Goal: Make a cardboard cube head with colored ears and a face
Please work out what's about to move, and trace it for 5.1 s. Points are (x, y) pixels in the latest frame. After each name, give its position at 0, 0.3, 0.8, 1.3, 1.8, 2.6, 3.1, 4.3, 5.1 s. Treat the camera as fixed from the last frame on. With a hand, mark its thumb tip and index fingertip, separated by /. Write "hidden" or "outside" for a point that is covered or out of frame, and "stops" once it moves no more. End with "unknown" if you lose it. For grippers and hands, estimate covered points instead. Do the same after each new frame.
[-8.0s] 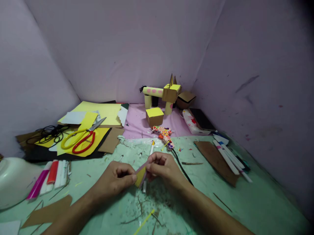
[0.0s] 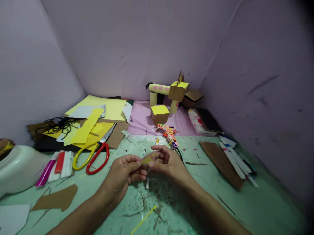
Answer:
yellow and pink cardboard triangle ear: (147, 159) (145, 157) (145, 160) (143, 160) (145, 164) (143, 161) (138, 157) stops
yellow and pink cardboard triangle ear: (148, 162) (148, 169) (147, 176) (147, 173) (149, 174) (151, 170) (156, 171) stops
cardboard cube with yellow top: (160, 114) (160, 114) (160, 114) (160, 114) (160, 114) (160, 114) (160, 114) (166, 110) (150, 122)
left hand: (144, 164)/(141, 162) (142, 161)/(139, 163) (146, 168)/(142, 170) (144, 170)/(142, 171) (146, 168)/(144, 171) (145, 168)/(144, 168) (139, 157)/(135, 166) (140, 170)/(137, 172) (149, 145)/(137, 119)
right hand: (148, 166)/(152, 150) (147, 175)/(149, 152) (148, 179)/(145, 150) (152, 170)/(153, 148) (155, 172)/(154, 148) (154, 175)/(151, 149) (168, 163)/(162, 140) (165, 119)/(162, 96) (150, 133)/(150, 112)

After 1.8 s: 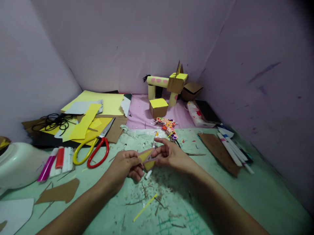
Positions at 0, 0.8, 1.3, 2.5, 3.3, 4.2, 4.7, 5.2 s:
yellow and pink cardboard triangle ear: (145, 156) (143, 153) (138, 150) stops
yellow and pink cardboard triangle ear: (149, 165) (150, 162) (156, 163) stops
cardboard cube with yellow top: (158, 108) (158, 108) (158, 108) (164, 103) (147, 115) (115, 136) stops
white marker with orange tip: (152, 149) (152, 149) (152, 149) (152, 149) (152, 149) (154, 149) (156, 141) (160, 151)
small white marker cap: (148, 174) (148, 174) (148, 174) (148, 174) (148, 174) (177, 147) (194, 131) (192, 136)
left hand: (145, 160)/(144, 163) (144, 160)/(144, 160) (139, 150)/(135, 159) (140, 162)/(137, 164) (148, 137)/(135, 112) (149, 143)/(149, 146) (157, 143)/(155, 149) (167, 152)/(165, 161)
right hand: (155, 163)/(153, 141) (154, 166)/(150, 142) (167, 154)/(161, 133) (163, 111)/(159, 87) (148, 125)/(147, 104) (151, 186)/(151, 186) (198, 125)/(191, 126) (194, 132)/(187, 128)

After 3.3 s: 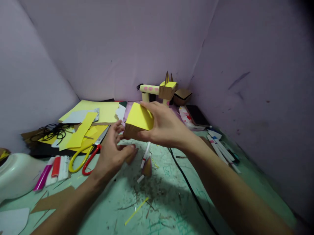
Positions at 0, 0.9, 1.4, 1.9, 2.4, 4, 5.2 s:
yellow and pink cardboard triangle ear: (147, 168) (147, 168) (147, 168) (147, 168) (147, 168) (147, 168) (157, 155)
cardboard cube with yellow top: (138, 121) (109, 143) stops
white marker with orange tip: (146, 155) (146, 154) (149, 146) (152, 155) (154, 160) (242, 172) (242, 172)
small white marker cap: (140, 179) (166, 150) (180, 134) (178, 140) (173, 145) hidden hidden
left hand: (137, 143)/(126, 120) (139, 148)/(140, 151) (149, 147)/(147, 153) (156, 156)/(155, 165) (157, 161)/(159, 169) (91, 129)/(88, 126) unknown
right hand: (136, 132)/(135, 113) (143, 190)/(143, 190) (183, 130)/(178, 130) (178, 137)/(174, 133) (171, 141)/(166, 144) (223, 146)/(213, 142) (157, 159)/(160, 157)

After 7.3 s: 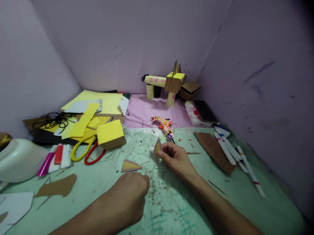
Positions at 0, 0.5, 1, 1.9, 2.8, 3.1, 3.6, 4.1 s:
yellow and pink cardboard triangle ear: (158, 148) (152, 153) (149, 155) (158, 155) stops
cardboard cube with yellow top: (111, 134) (111, 134) (112, 133) (140, 131) (146, 135) (147, 136) (149, 134) (165, 141)
floral patterned hot glue gun: (164, 125) (164, 125) (164, 125) (165, 118) (169, 127) (188, 116) (196, 109) (202, 114)
left hand: (134, 193)/(141, 198) (94, 142)/(94, 131) (107, 142)/(110, 119) (136, 139)/(133, 122) (160, 152)/(164, 161) unknown
right hand: (157, 153)/(159, 153) (155, 154)/(153, 152) (155, 148)/(152, 146) (167, 128)/(171, 131) (169, 153)/(159, 149) (190, 130)/(172, 140) (193, 122)/(186, 124) (198, 124)/(193, 124)

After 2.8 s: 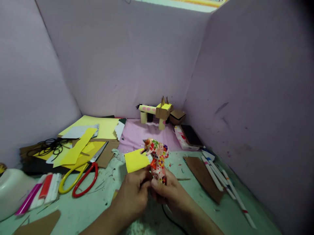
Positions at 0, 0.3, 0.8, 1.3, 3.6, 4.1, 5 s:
cardboard cube with yellow top: (137, 163) (138, 164) (139, 162) (153, 168) (149, 164) stops
floral patterned hot glue gun: (157, 155) (172, 145) (178, 138) (185, 141) (177, 154) (180, 158) (181, 164)
right hand: (155, 181)/(148, 177) (172, 158)/(160, 167) (176, 150)/(172, 151) (181, 151)/(178, 150) (176, 165)/(174, 159) (180, 167)/(175, 158) (183, 174)/(181, 174)

